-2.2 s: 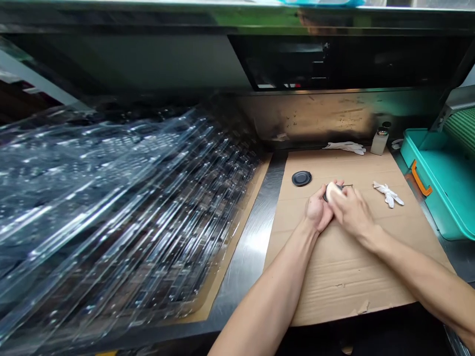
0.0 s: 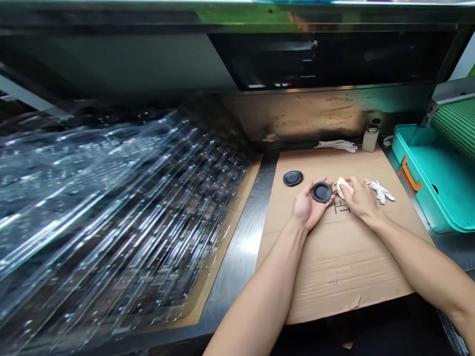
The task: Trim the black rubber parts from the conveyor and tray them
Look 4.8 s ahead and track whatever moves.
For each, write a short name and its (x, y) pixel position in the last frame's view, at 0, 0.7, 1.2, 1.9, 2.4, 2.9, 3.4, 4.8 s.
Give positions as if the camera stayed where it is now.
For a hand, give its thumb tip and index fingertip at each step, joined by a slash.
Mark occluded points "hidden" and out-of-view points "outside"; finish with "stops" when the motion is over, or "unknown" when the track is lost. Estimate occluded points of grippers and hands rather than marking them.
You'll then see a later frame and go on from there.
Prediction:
round black rubber cap: (321, 192) (328, 190) (326, 192) (324, 193) (324, 192) (323, 190) (322, 191) (289, 177)
cream round sponge pad: (344, 187) (348, 186) (334, 197) (336, 198) (349, 180) (329, 201) (347, 182) (341, 188)
left hand: (315, 181)/(327, 179) (317, 176)/(313, 165) (316, 180)/(334, 181) (314, 183)/(330, 182) (312, 183)/(331, 180) (318, 184)/(329, 179) (312, 184)/(326, 179) (302, 177)/(291, 173)
right hand: (344, 183)/(347, 180) (342, 184)/(346, 181) (327, 194)/(330, 194) (333, 194)/(331, 195) (351, 175)/(352, 176) (331, 192)/(329, 191) (350, 177)/(347, 176) (346, 184)/(344, 183)

